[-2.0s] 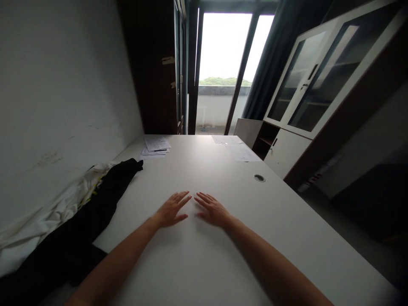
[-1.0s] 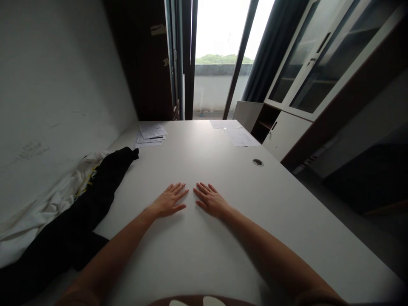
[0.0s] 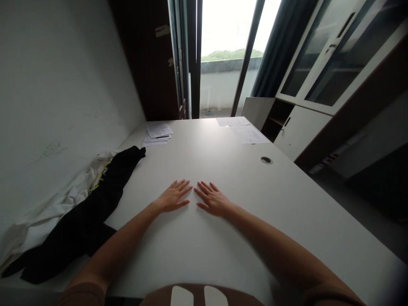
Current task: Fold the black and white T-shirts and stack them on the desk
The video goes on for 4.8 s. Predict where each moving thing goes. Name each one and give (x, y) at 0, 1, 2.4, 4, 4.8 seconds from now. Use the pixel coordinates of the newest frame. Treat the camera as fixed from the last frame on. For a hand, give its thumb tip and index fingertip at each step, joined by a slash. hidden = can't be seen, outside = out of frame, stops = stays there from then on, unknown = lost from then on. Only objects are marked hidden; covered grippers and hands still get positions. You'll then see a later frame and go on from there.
black T-shirt with pink lettering: (94, 209) (125, 194) (185, 176) (195, 190) (194, 188)
left hand: (188, 201)/(193, 187) (158, 163)/(155, 167) (189, 195)/(182, 200) unknown
right hand: (198, 205)/(194, 189) (191, 190)/(188, 185) (208, 153)/(208, 155) (243, 143)/(240, 144) (246, 223)/(257, 228)

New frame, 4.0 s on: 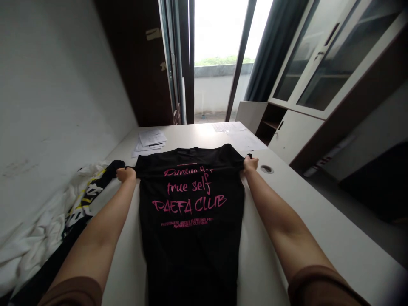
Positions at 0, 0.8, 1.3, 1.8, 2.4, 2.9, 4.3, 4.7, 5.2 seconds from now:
right hand: (242, 153)/(238, 153) (252, 254)/(265, 261) (213, 178)/(211, 175) (222, 167)/(225, 162) (248, 166)/(252, 165) (245, 167)/(249, 165) (222, 169)/(222, 163) (194, 175)/(195, 168) (196, 176)/(196, 175)

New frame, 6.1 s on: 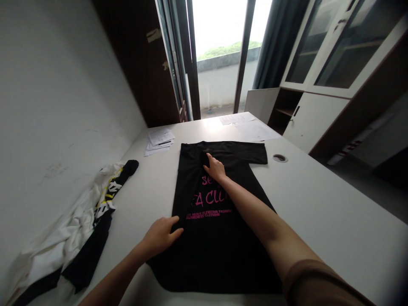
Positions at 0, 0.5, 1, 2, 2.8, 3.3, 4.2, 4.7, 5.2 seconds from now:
black T-shirt with pink lettering: (209, 202) (214, 200) (214, 201) (222, 201) (221, 198) (206, 198) (208, 197) (207, 195) (205, 199)
left hand: (183, 228)/(180, 228) (233, 253)/(231, 257) (202, 186)/(202, 178) (202, 186)/(202, 178) (217, 165)/(212, 158) unknown
right hand: (206, 165)/(209, 153) (219, 158)/(219, 152) (217, 157)/(219, 151) (261, 160)/(270, 153) (243, 148)/(241, 145) (193, 153)/(188, 150) (212, 178)/(208, 172) (213, 182)/(208, 176) (233, 230)/(225, 218)

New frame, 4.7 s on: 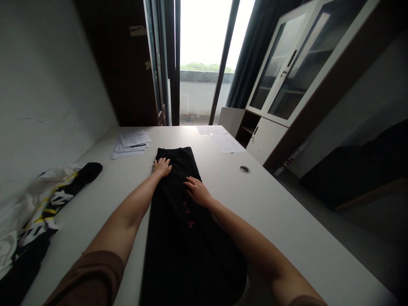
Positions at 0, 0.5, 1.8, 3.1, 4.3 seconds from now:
left hand: (172, 166)/(171, 161) (187, 184)/(189, 174) (168, 185)/(174, 179) (151, 257)/(165, 243) (151, 196)/(159, 199)
right hand: (187, 192)/(183, 185) (204, 244)/(197, 232) (192, 241)/(181, 228) (195, 261)/(187, 250) unknown

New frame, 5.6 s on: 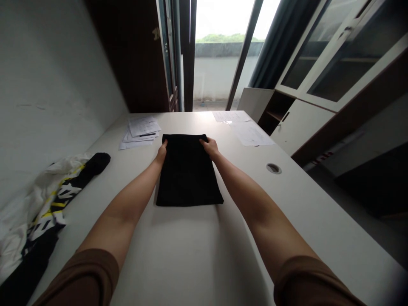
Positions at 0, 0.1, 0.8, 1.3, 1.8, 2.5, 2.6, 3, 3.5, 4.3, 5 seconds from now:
black T-shirt with pink lettering: (188, 170) (187, 167) (189, 172) (188, 172) (188, 172) (188, 172) (188, 172) (188, 172) (187, 175) (185, 180) (189, 186)
left hand: (167, 137)/(173, 138) (168, 134)/(173, 136) (173, 150)/(172, 143) (188, 169)/(184, 160) (187, 185)/(184, 173) (173, 208)/(180, 191) (169, 207)/(178, 193) (170, 206)/(180, 196) (174, 209)/(180, 204) (165, 208)/(176, 195) (174, 200)/(179, 202)
right hand: (200, 140)/(200, 141) (200, 137)/(200, 138) (207, 144)/(205, 141) (194, 161)/(196, 153) (194, 183)/(194, 171) (199, 201)/(198, 187) (200, 204)/(197, 189) (199, 207)/(194, 194) (199, 210)/(202, 208) (202, 209)/(193, 198) (210, 181)/(214, 174)

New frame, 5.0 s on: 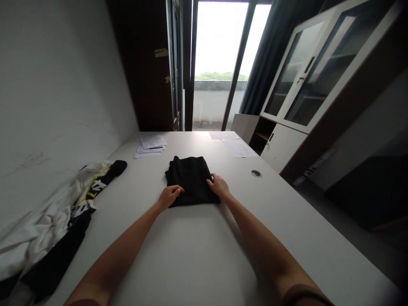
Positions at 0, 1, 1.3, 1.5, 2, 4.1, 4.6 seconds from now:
black T-shirt with pink lettering: (192, 180) (197, 179) (221, 179) (243, 181) (248, 180) (256, 181) (256, 181)
white T-shirt: (51, 221) (51, 221) (51, 221) (51, 221) (51, 221) (166, 172) (193, 181)
left hand: (181, 188)/(185, 192) (176, 175)/(174, 170) (178, 176)/(177, 173) (181, 177)/(181, 175) (177, 177)/(178, 175) (168, 157)/(176, 162) (191, 161)/(198, 163)
right hand: (208, 179)/(210, 174) (210, 169)/(212, 164) (233, 169)/(235, 165) (253, 171)/(254, 167) (256, 169)/(259, 165) (189, 169)/(187, 165) (210, 162)/(208, 163)

